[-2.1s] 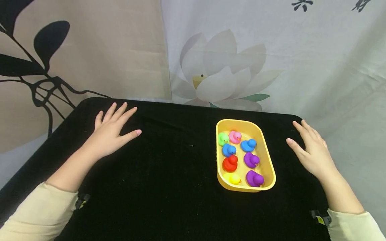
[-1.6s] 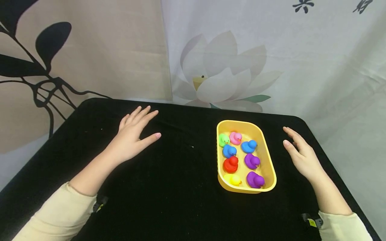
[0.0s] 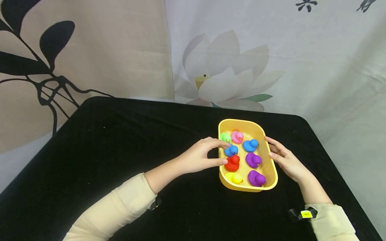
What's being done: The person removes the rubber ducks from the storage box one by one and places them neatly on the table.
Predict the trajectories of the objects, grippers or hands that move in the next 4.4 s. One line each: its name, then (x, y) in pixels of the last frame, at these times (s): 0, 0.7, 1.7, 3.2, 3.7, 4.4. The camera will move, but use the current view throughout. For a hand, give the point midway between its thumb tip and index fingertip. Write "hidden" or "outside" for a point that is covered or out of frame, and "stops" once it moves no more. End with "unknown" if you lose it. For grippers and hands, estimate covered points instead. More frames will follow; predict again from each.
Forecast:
yellow rubber duck: (235, 178) (235, 178) (237, 178) (232, 163) (223, 152) (209, 140)
left hand: (224, 155) (235, 170) (236, 178) (232, 162) (222, 150) (207, 138)

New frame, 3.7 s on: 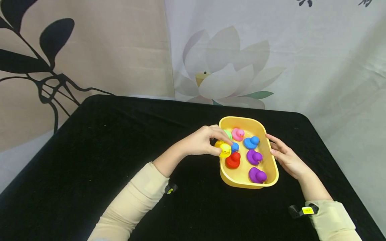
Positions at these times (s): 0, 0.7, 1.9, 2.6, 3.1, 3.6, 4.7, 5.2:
yellow rubber duck: (223, 149) (209, 137) (198, 140) stops
left hand: (223, 148) (207, 135) (197, 137) (194, 137) (200, 132) (215, 136) (250, 167) (257, 171)

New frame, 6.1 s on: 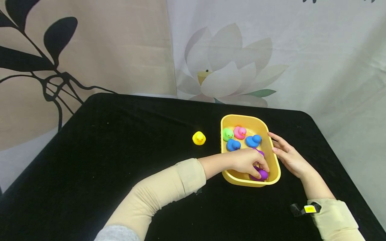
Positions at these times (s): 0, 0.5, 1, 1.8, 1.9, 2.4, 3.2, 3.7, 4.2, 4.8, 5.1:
purple rubber duck: (260, 174) (260, 171) (262, 167) (249, 157) (246, 155) (230, 145) (204, 134) (193, 129) (187, 132) (185, 134) (185, 135)
left hand: (260, 175) (262, 170) (263, 166) (250, 157) (248, 156) (229, 145) (202, 133) (191, 128) (185, 129) (183, 131) (183, 132)

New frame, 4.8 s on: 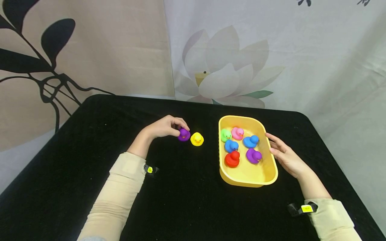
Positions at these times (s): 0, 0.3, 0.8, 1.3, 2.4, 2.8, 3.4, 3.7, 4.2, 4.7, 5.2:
left hand: (181, 132) (181, 133) (181, 134) (182, 133) (204, 132) (214, 136) (230, 151) (232, 152) (234, 154) stops

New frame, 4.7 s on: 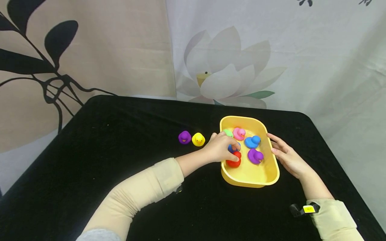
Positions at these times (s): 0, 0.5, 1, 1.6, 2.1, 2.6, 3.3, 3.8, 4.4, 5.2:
red rubber duck: (233, 159) (233, 159) (233, 159) (236, 152) (233, 148) (222, 142) (202, 137) (189, 134) (178, 131) (173, 134)
left hand: (235, 155) (236, 156) (235, 154) (237, 148) (232, 144) (221, 138) (199, 134) (186, 131) (176, 127) (171, 129)

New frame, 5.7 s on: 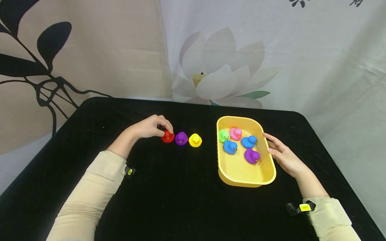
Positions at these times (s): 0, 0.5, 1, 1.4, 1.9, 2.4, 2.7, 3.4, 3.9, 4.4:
left hand: (165, 133) (165, 135) (165, 135) (165, 132) (173, 127) (193, 130) (205, 136) (226, 145) (231, 146) (233, 146)

